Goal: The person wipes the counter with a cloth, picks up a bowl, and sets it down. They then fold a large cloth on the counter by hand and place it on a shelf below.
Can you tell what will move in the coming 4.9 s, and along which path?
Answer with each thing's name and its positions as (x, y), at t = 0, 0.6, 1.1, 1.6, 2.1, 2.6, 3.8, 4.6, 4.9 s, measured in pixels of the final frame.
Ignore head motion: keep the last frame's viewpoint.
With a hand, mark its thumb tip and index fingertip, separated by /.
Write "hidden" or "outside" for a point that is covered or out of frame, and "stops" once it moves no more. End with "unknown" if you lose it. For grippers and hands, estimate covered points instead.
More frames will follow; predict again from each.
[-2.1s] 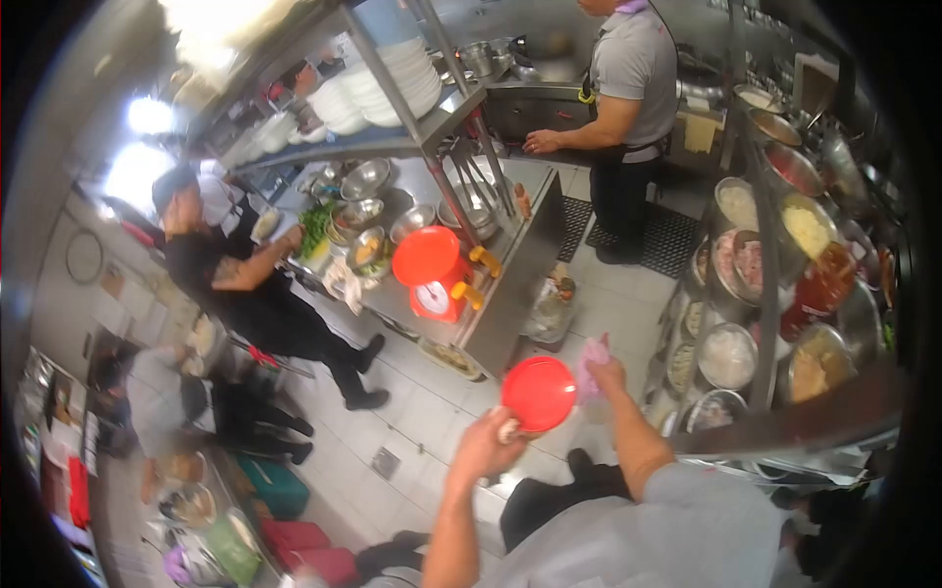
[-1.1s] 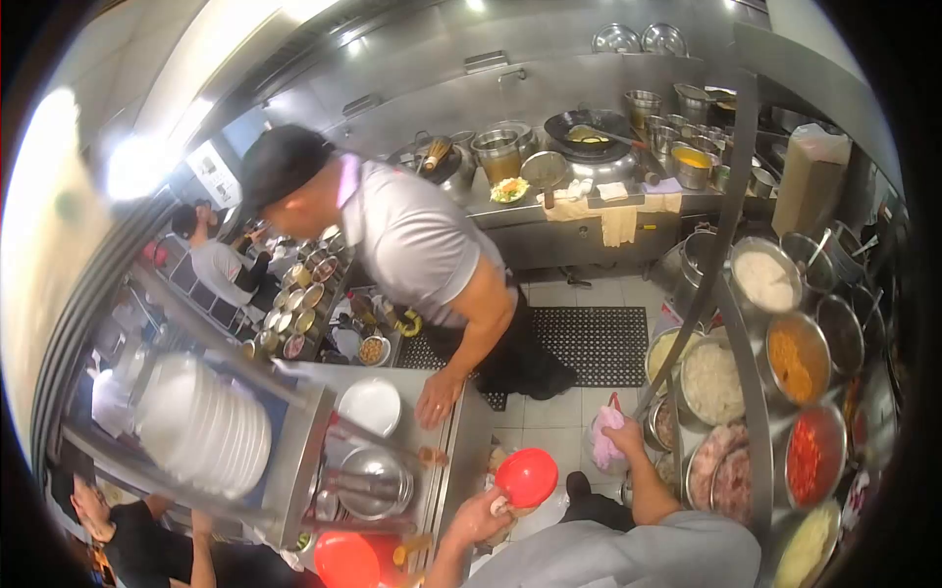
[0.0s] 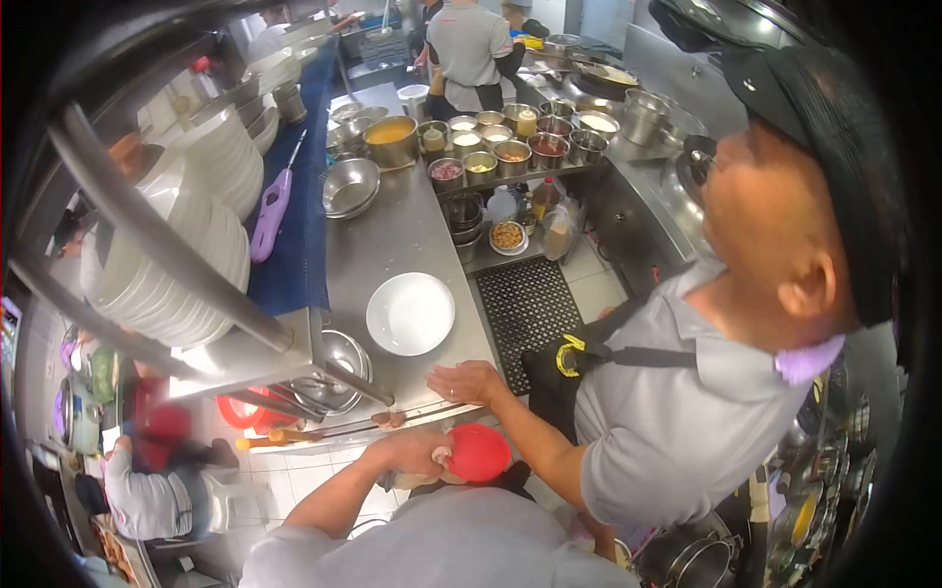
red plastic lid: (477, 453) (472, 456) (484, 413) (512, 356) (522, 299) (549, 209) (627, 153) (640, 164) (640, 165)
white plastic jar with red handle: hidden hidden (538, 420) (544, 236) (391, 214) (388, 221) stops
lilac-pink cloth: (562, 501) (533, 486) (548, 412) (575, 219) (433, 174) (598, 191) (636, 172) (661, 197) (661, 191)
tan cloth: (422, 473) (404, 487) (434, 456) (475, 415) (527, 359) (530, 257) (620, 173) stops
pale pinkish-white cloth: (442, 456) (435, 464) (442, 427) (481, 372) (518, 314) (532, 213) (619, 142) hidden hidden
left hand: (438, 471)/(448, 454) (436, 480)/(441, 461) (448, 448)/(453, 428) (488, 385)/(489, 367) (533, 318)/(521, 308) (541, 219)/(537, 213) (627, 146)/(619, 139) (639, 154)/(629, 151) (640, 143)/(632, 142)
right hand: (572, 491)/(583, 478) (461, 366)/(437, 361) (540, 422)/(556, 413) (574, 218)/(568, 205) (429, 171)/(422, 164) (597, 187)/(588, 189) (636, 164)/(644, 170) (663, 189)/(663, 197) (663, 184)/(664, 192)

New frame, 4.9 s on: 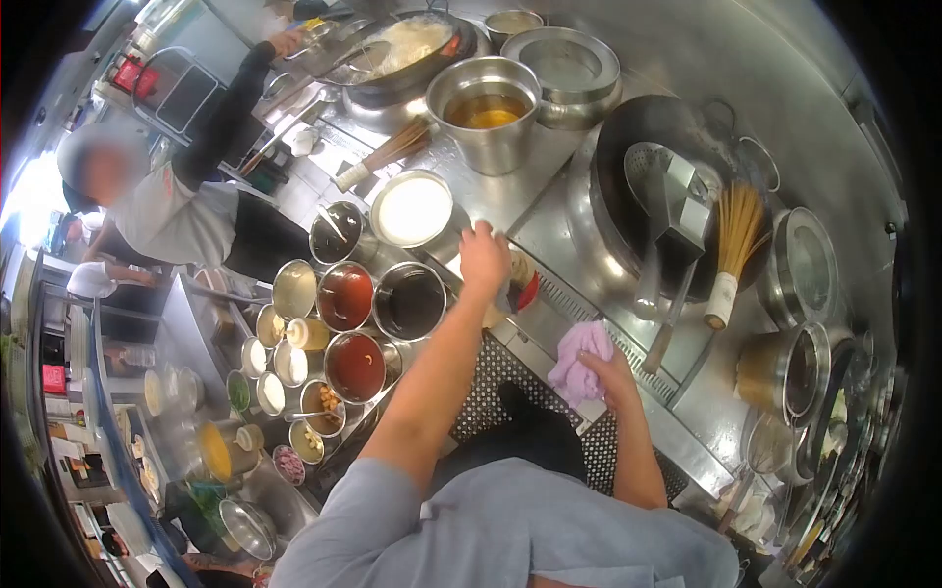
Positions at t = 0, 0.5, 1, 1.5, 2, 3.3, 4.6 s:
lilac-pink cloth: (580, 363) (505, 392) (363, 468) (331, 509) (344, 515) (344, 436) (356, 428)
steel bowl of golden food pieces with spoon: (324, 407) (324, 407) (324, 407) (324, 407) (324, 407) (342, 397) (325, 409)
left hand: (507, 244)/(490, 237) (456, 442)/(450, 427) (332, 474)/(335, 458) (335, 513)/(331, 507) (336, 529)/(331, 519) (343, 425)/(315, 415) (353, 452)/(350, 457)
right hand: (581, 356)/(587, 339) (517, 395)/(520, 369) (409, 484)/(387, 471) outside (335, 448)/(347, 442) (366, 406)/(372, 410) (358, 438)/(378, 448)

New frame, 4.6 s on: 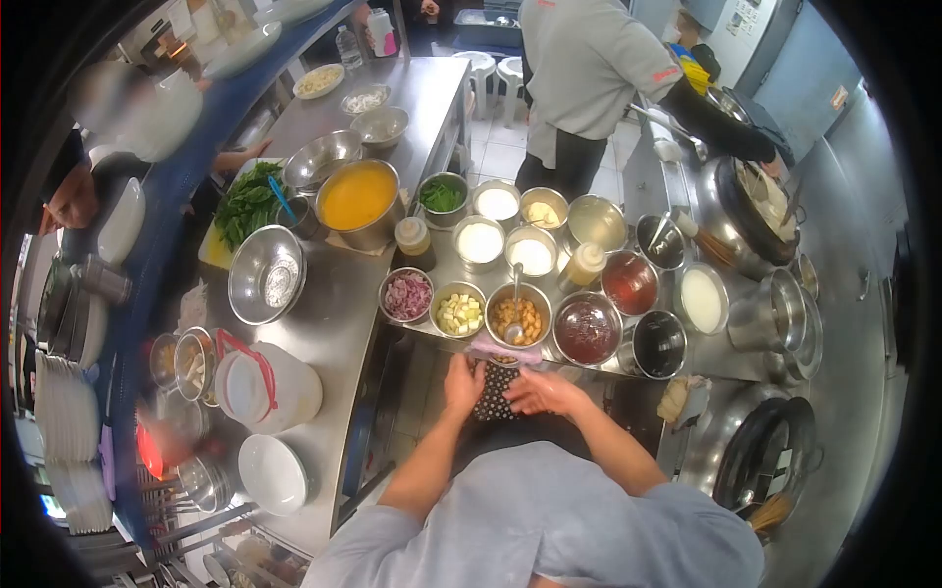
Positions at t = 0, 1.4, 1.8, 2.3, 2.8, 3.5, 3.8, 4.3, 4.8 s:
left hand: (482, 364)/(470, 363) (461, 450)/(454, 448) (466, 470)/(461, 470) (399, 388)/(403, 388) (392, 373)/(378, 372) (491, 427)/(492, 421) (491, 429)/(495, 425) (455, 480)/(456, 482) (404, 450)/(414, 447)
right hand: (524, 370)/(511, 389) (475, 497)/(477, 485) (485, 485)/(483, 484) (548, 410)/(552, 408) (559, 422)/(564, 421) (551, 431)/(556, 431) (548, 420)/(552, 419) (517, 393)/(515, 392) (452, 422)/(451, 428)

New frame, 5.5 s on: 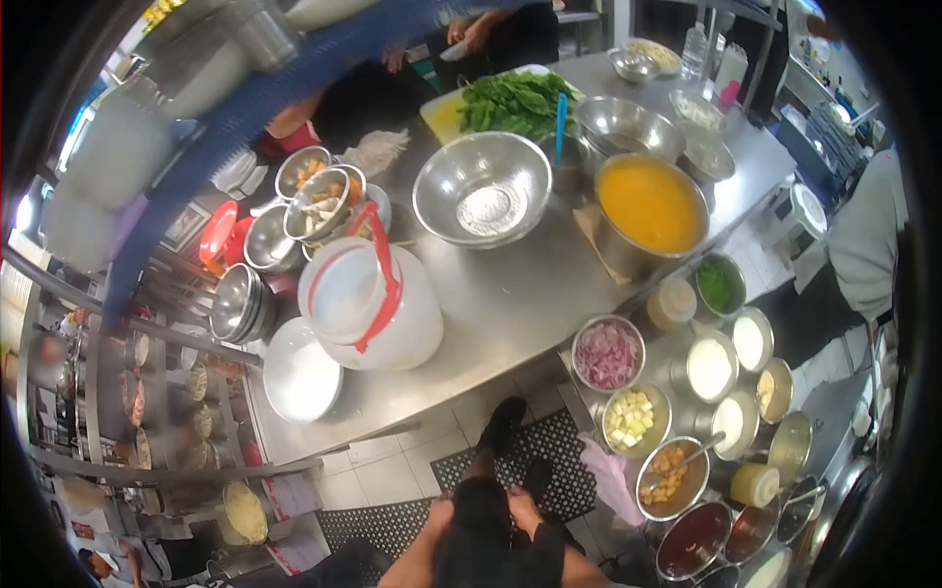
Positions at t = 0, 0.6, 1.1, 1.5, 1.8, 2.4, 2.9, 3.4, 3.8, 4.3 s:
white plastic jar with red handle: (371, 304) (371, 304) (371, 304) (377, 312) (417, 339) (425, 327) (552, 499) (545, 509) (566, 525) (575, 524)
white ceramic bowl: (303, 369) (303, 369) (283, 373) stops
left hand: (453, 493)/(454, 491) (326, 454)/(338, 459) (285, 409)/(293, 410) (356, 366)/(299, 342) (394, 404)/(346, 388) (381, 397)/(384, 368) (511, 555)/(516, 538) (517, 554)/(524, 538) (549, 580)/(556, 560) (544, 556)/(552, 539)
right hand: (506, 492)/(503, 489) (489, 483)/(490, 473) unknown

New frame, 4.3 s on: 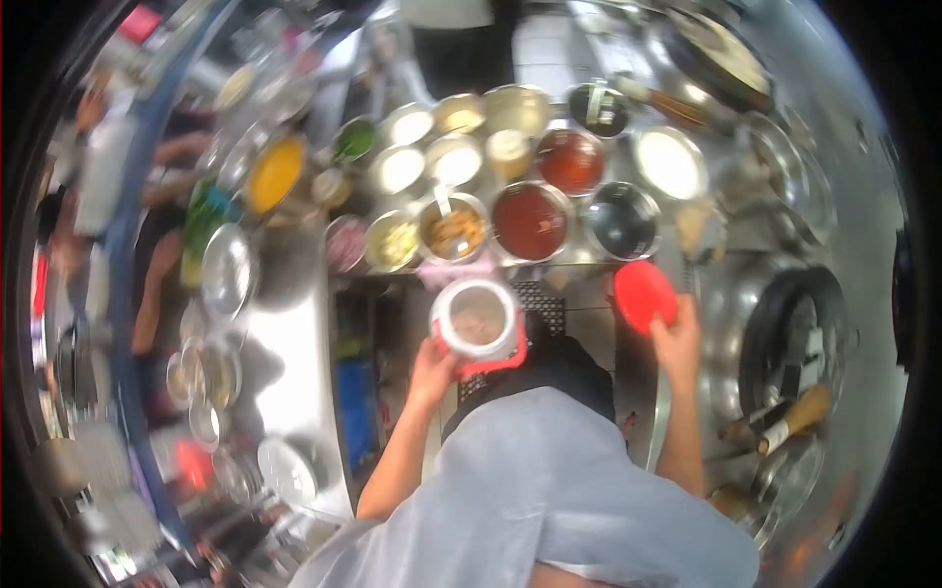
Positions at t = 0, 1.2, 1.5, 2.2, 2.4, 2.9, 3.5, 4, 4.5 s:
red plastic lid: (645, 297) (438, 365) (452, 359) (402, 327) hidden hidden hidden hidden hidden
white plastic jar with red handle: (477, 319) (436, 374) (439, 380) (403, 325) hidden hidden hidden hidden hidden
left hand: (456, 352)/(450, 340) (447, 391)/(441, 386) (454, 384)/(448, 381) (401, 338)/(401, 335) (400, 339)/(399, 338) (488, 410)/(489, 404) (409, 379)/(404, 369) (487, 331)/(484, 321) (587, 307)/(589, 299)
right hand: (648, 320)/(650, 302) (463, 381)/(411, 372) (431, 380)/(423, 331) (503, 381)/(510, 379) (512, 378)/(521, 379) (470, 385)/(478, 380) (711, 247)/(735, 233) (781, 291)/(807, 279) (819, 380)/(820, 395)

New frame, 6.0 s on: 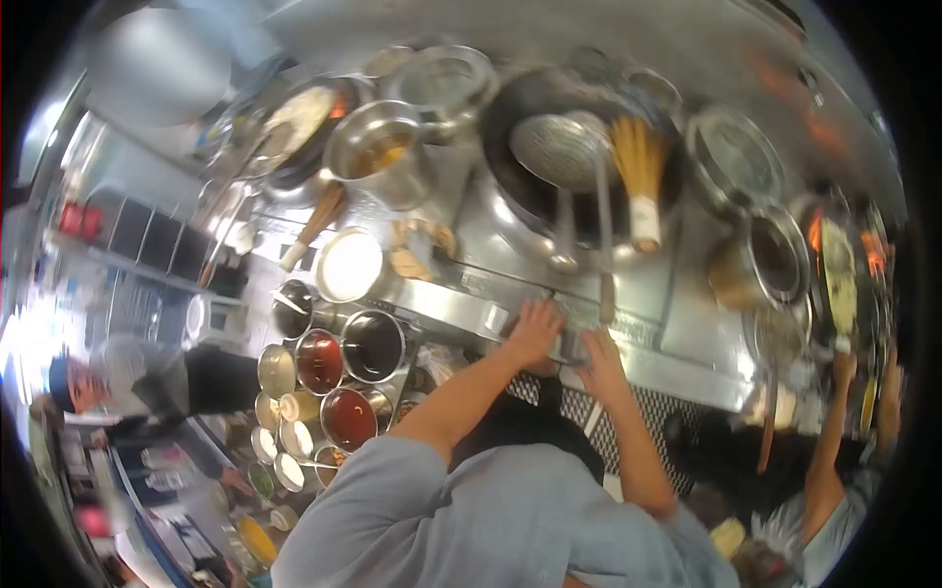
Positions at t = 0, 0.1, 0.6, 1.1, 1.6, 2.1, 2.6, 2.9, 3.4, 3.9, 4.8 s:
tan cloth: (417, 253) (417, 253) (425, 240) (397, 242) (415, 333) (400, 356) (444, 304) (449, 302) (437, 313) stops
pale pinkish-white cloth: hidden hidden hidden hidden (392, 214) (419, 245) (581, 419) (554, 423) (536, 356) (517, 360) (512, 365)
grey scouring pad: (424, 250) (424, 250) (430, 252) (357, 219) (373, 328) (348, 360) (478, 311) (476, 312) (453, 319) (453, 319) hidden
left hand: (552, 354)/(561, 316) (550, 345)/(555, 308) (417, 261)/(415, 232) (364, 237)/(364, 210) (395, 325)/(406, 313) (372, 356)/(392, 343) (477, 332)/(457, 287) (463, 324)/(453, 296) (521, 337)/(534, 328) (470, 344)/(493, 334) (473, 354)/(467, 316)
right hand: (580, 367)/(586, 334) (583, 395)/(592, 363) (524, 387)/(528, 373) (425, 211)/(402, 226) (407, 321)/(421, 312) (463, 248)/(462, 239) (604, 403)/(603, 383) (584, 399)/(580, 392) (609, 325)/(561, 315) (579, 345)/(538, 335) (573, 358)/(583, 338)

